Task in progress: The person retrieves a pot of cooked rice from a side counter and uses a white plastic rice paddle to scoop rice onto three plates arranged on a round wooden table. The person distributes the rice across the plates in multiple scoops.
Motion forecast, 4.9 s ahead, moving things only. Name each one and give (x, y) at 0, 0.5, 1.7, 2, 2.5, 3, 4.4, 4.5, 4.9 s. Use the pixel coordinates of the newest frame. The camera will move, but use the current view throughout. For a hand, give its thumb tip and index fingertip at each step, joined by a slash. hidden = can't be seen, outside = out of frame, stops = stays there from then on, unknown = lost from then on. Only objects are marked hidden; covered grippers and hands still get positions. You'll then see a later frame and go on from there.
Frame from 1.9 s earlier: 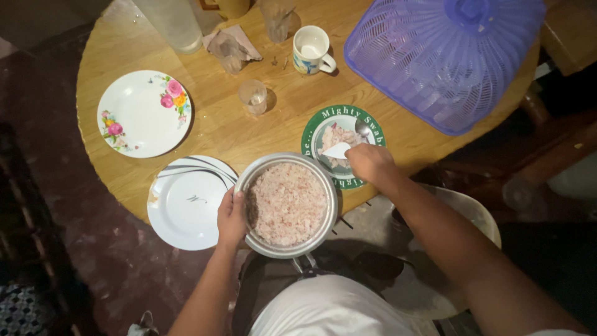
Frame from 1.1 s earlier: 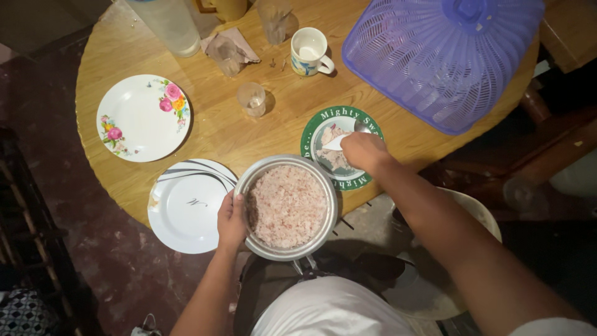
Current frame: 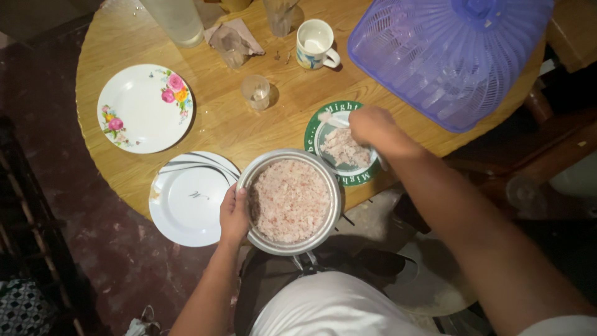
white plastic rice paddle: (340, 122) (340, 129) (358, 133) (350, 144) (357, 152) (374, 157) (370, 158) (369, 162) (366, 163)
right hand: (360, 132)/(358, 128) (358, 136)/(356, 132) (372, 148)/(366, 125) (369, 158)/(358, 138) (369, 162)/(364, 148) (388, 180)/(385, 156) (381, 178)/(381, 157) (379, 183)/(379, 163) (377, 187)/(377, 166)

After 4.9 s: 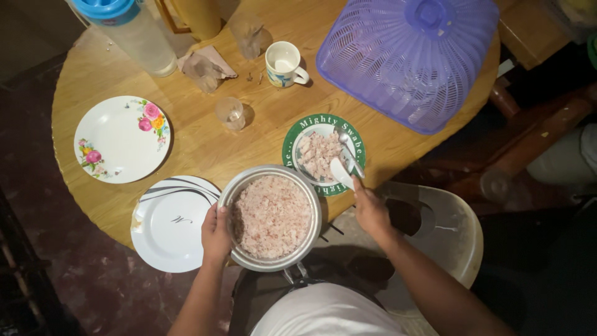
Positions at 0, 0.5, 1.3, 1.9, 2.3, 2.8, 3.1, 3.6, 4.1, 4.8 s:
white plastic rice paddle: (344, 175) (349, 172) (363, 170) (343, 180) (352, 161) (335, 164) (329, 150) (319, 152) (317, 148) (325, 157)
right hand: (358, 198)/(356, 177) (359, 192)/(358, 172) (370, 185)/(370, 190) (350, 188)/(351, 199) (363, 182)/(360, 174) (343, 168)/(348, 170) (341, 153)/(343, 155) (336, 150)/(335, 152) (333, 145)/(333, 147) (337, 157)/(335, 158)

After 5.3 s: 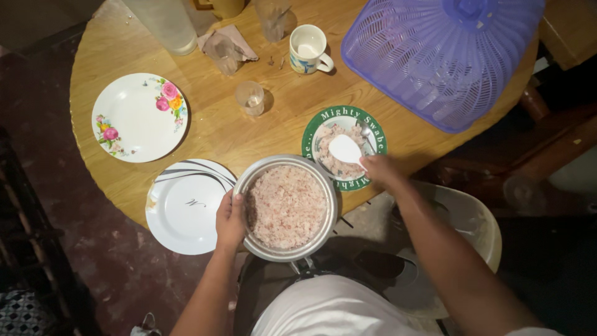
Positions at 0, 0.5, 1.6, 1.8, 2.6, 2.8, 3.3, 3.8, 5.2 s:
metal pot of rice: (285, 207) (283, 209) (283, 209) (279, 207) (276, 201) (268, 204) (265, 209) (278, 209) (278, 209)
white plastic rice paddle: (350, 152) (343, 150) (302, 193) (289, 189) (278, 183) (275, 186) (317, 176) (343, 148) (337, 151)
left hand: (239, 196)/(242, 189) (237, 196)/(242, 188) (235, 197)/(230, 190) (236, 187)/(232, 174) (231, 191)/(231, 177) (225, 190)/(224, 175) (220, 190)/(218, 177) (234, 192)/(230, 180) (234, 192)/(229, 179)
right hand: (362, 160)/(361, 167) (353, 155)/(357, 158) (310, 196)/(316, 194) (299, 194)/(307, 195) (278, 192)/(288, 190) (276, 194)/(284, 193) (327, 188)/(328, 188) (357, 163)/(356, 160) (351, 162)/(350, 162)

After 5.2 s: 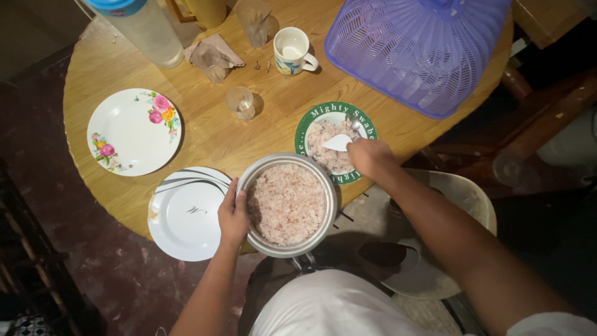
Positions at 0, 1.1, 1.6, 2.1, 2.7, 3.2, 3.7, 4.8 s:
white plastic rice paddle: (340, 144) (339, 147) (340, 149) (336, 146) (334, 161) (332, 166) (332, 131) (301, 198)
left hand: (242, 191)/(236, 180) (243, 191)/(237, 179) (243, 191)/(238, 179) (242, 192)/(237, 180) (238, 207)/(230, 194) (239, 209)/(229, 197) (239, 210)/(230, 198) (242, 205)/(243, 195)
right hand: (354, 153)/(353, 153) (351, 153)/(351, 154) (357, 162)/(354, 162) (356, 162)/(352, 158) (354, 173)/(348, 166) (350, 186)/(346, 181) (348, 141)/(344, 135) (311, 200)/(317, 199)

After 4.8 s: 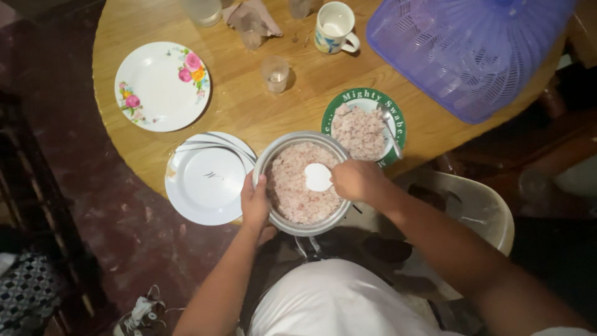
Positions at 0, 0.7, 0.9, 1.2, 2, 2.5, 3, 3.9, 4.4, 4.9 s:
metal pot of rice: (304, 183) (307, 184) (308, 182) (307, 182) (300, 180) (197, 205) (156, 201) (173, 179) (153, 183) (153, 183)
white plastic rice paddle: (321, 177) (310, 180) (302, 181) (294, 182) (318, 183) (318, 183) (318, 183) (163, 184) (154, 182) (147, 186)
white plate with black stripes: (211, 178) (211, 178) (211, 178) (211, 178) (211, 178) (228, 141) (253, 166) (244, 164) stops
left hand: (263, 175)/(263, 166) (264, 177)/(266, 170) (263, 175)/(266, 170) (267, 177)/(268, 169) (264, 188)/(257, 166) (166, 248)/(142, 226) (122, 241)/(100, 220) (119, 196)/(113, 183) (209, 269)/(213, 275) (213, 276)/(214, 285)
right hand: (334, 179)/(339, 179) (313, 182)/(321, 185) (305, 185)/(312, 191) (301, 189)/(309, 191) (361, 177)/(353, 176) (269, 183)/(267, 188) (300, 168)/(298, 171) (188, 184)/(183, 176) (167, 182)/(170, 171) (163, 187)/(166, 175)

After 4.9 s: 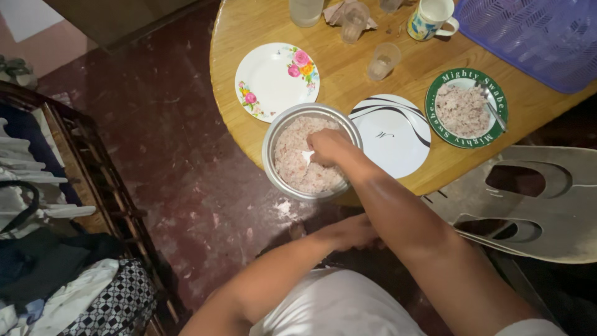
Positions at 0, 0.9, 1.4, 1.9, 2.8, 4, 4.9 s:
white plastic rice paddle: (308, 156) (339, 145) (416, 129) (416, 119) (399, 132) (394, 128) (390, 138)
left hand: (389, 229)/(386, 240) (261, 159)/(270, 165) (253, 159)/(262, 155) (253, 157)/(263, 156) (253, 156)/(265, 155) (254, 151)/(265, 150) (253, 152)/(263, 150)
right hand: (315, 159)/(313, 148) (337, 152)/(340, 145) (414, 134)/(418, 125) (427, 137)/(425, 127) (417, 138)/(410, 134) (414, 141)/(411, 139) (406, 147)/(403, 144)

